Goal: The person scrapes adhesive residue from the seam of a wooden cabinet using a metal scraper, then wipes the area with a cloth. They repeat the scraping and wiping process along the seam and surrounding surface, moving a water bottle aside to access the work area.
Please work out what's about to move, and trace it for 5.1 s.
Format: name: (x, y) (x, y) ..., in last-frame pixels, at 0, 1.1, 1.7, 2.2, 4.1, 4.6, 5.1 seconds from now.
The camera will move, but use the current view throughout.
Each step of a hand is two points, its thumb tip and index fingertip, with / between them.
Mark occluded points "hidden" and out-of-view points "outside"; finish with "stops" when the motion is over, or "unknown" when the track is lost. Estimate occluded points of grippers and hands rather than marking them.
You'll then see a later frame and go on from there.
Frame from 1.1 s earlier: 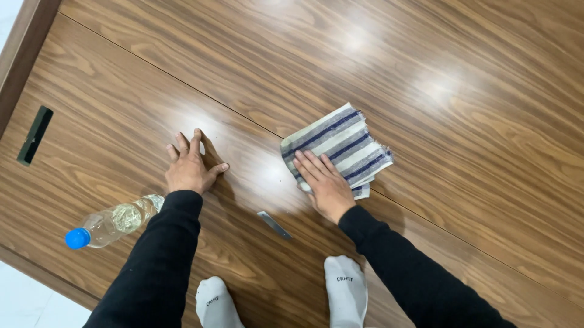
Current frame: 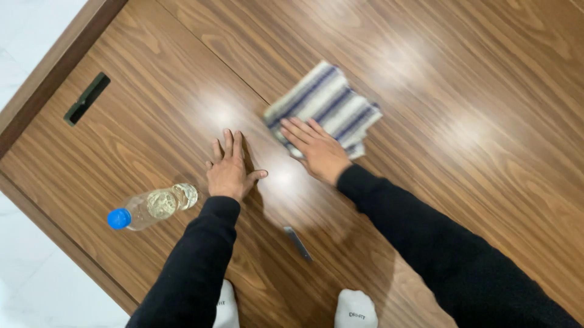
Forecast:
blue and white striped cloth: (323, 112) (349, 144) (348, 141) (340, 131) (306, 102) (305, 102) (380, 80)
left hand: (266, 173)/(236, 131) (259, 164)/(209, 114) stops
right hand: (290, 159)/(281, 130) (318, 177)/(306, 153) (320, 172)/(309, 154) (315, 163)/(301, 147) (270, 144)/(262, 110) (270, 146)/(261, 112) (322, 102)/(333, 68)

